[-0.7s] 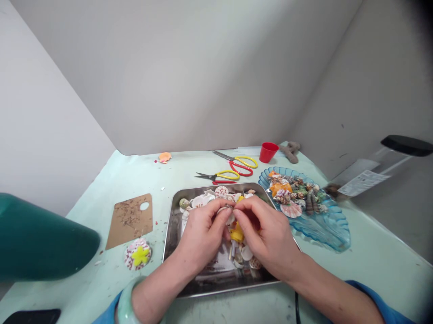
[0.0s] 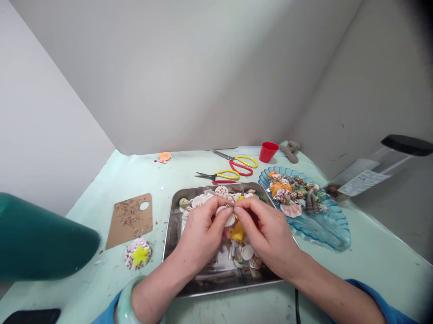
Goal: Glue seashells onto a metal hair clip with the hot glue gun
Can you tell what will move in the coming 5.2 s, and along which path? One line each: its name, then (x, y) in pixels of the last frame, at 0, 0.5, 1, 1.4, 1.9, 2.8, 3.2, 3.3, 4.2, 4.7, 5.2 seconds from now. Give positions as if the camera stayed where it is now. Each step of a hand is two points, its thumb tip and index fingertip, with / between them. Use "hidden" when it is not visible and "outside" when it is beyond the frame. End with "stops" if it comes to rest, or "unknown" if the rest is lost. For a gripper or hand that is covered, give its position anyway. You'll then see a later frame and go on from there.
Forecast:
left hand: (231, 209)/(234, 210) (231, 209)/(237, 207) (230, 209)/(237, 202) (229, 209)/(237, 203) (230, 210)/(237, 204) (228, 208)/(230, 211) (227, 210)/(231, 207) (226, 210)/(231, 208) (227, 209)/(228, 213) stops
right hand: (240, 211)/(238, 218) (239, 210)/(237, 218) (238, 212)/(237, 219) (237, 212)/(235, 220) (237, 212)/(236, 221) (234, 217)/(233, 219) (237, 217)/(233, 219) stops

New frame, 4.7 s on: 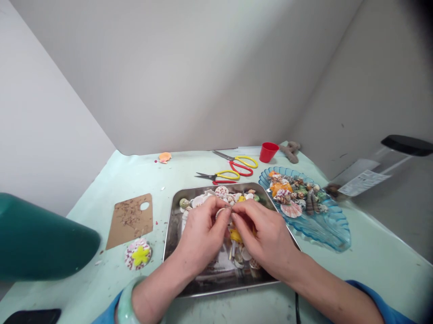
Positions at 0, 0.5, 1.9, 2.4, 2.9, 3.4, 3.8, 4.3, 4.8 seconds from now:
metal hair clip with white seashells: (224, 212) (224, 212) (228, 210) (233, 207) (228, 205) (230, 204) (230, 205) (228, 205) (225, 202)
left hand: (228, 210)/(230, 214) (228, 210)/(229, 213) (230, 211)/(237, 206) (232, 209)/(241, 198) (233, 206)/(229, 198) (232, 207)/(227, 194) (234, 211)/(229, 195) (235, 212)/(235, 193) (229, 210)/(226, 192)
right hand: (239, 216)/(234, 219) (238, 216)/(233, 218) (238, 214)/(233, 215) (242, 210)/(239, 206) (237, 220)/(234, 219) (241, 211)/(236, 212) (241, 213)/(236, 215) (241, 214)/(234, 215) (252, 216)/(258, 217)

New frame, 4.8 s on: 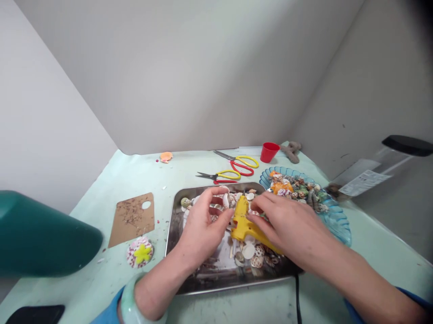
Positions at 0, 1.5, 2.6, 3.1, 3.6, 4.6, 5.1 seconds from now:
metal hair clip with white seashells: (226, 202) (210, 193) (212, 192) stops
yellow hot glue gun: (244, 228) (267, 188) (265, 194) stops
left hand: (230, 209)/(227, 192) (218, 191)/(220, 193) (217, 194)/(219, 189) (217, 197)/(221, 190) (217, 198)/(221, 190) (217, 195)/(220, 192) (219, 197)/(221, 197)
right hand: (253, 215)/(259, 216) (259, 210)/(248, 207) (258, 216)/(250, 218) (257, 217)/(250, 219) (256, 219)/(250, 223) (257, 217)/(258, 225) (255, 217)/(265, 230)

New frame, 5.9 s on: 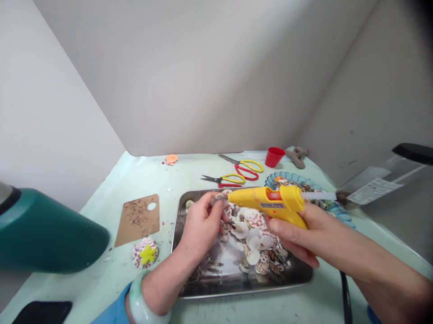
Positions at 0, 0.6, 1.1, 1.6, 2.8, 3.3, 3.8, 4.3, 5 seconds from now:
right hand: (263, 222)/(297, 251) (261, 224)/(301, 256) (261, 224)/(300, 256) (261, 225)/(300, 257) (260, 223)/(299, 257) (260, 224)/(301, 258) (258, 225)/(298, 257) (260, 225)/(302, 262) (264, 221)/(274, 227)

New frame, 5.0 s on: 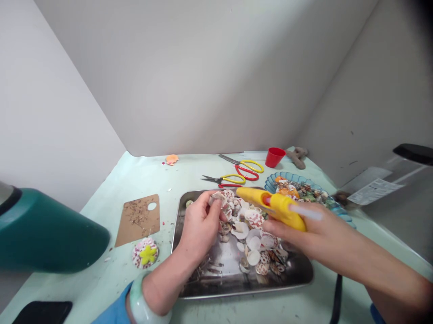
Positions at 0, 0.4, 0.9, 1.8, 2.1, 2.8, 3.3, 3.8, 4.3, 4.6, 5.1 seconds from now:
metal hair clip with white seashells: (217, 197) (219, 197) (232, 209) (241, 216) stops
yellow hot glue gun: (272, 204) (251, 228) (257, 238) stops
left hand: (222, 199)/(225, 198) (226, 198)/(227, 198) (238, 209)/(242, 206) (244, 215)/(251, 214) (243, 217)/(252, 213) (245, 218)/(250, 217) (246, 219)/(251, 220) (245, 211)/(245, 216) (248, 215)/(249, 213) (248, 216)/(249, 218) (246, 217)/(248, 220)
right hand: (265, 222)/(274, 228) (257, 239)/(269, 232) (257, 218)/(257, 218) (258, 216)/(257, 223) (257, 218)/(259, 227) (256, 219)/(258, 227) (257, 219)/(259, 229) (256, 215)/(261, 222) (257, 218)/(254, 225) stops

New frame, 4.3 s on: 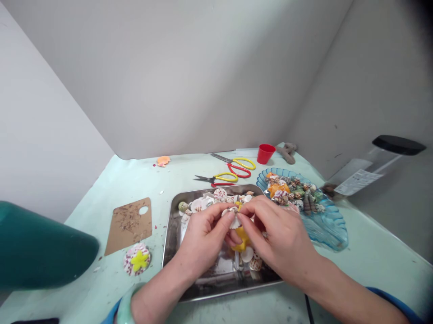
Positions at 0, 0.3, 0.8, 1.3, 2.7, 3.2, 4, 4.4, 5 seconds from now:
metal hair clip with white seashells: (232, 216) (232, 217) (232, 216) (232, 214) (238, 222) (239, 221) (225, 215) stops
left hand: (238, 213)/(240, 211) (238, 214)/(240, 216) (236, 215)/(239, 217) (235, 213)/(238, 210) (232, 226)/(247, 217) (232, 228)/(246, 220) (236, 211)/(234, 214) (237, 211)/(235, 218) (236, 213)/(235, 221)
right hand: (247, 215)/(245, 222) (246, 217)/(248, 228) (246, 217)/(247, 225) (242, 217)/(244, 219) (250, 218)/(244, 221) (249, 219)/(244, 224) (241, 218)/(241, 225) (241, 219)/(242, 228) (241, 221)/(242, 231)

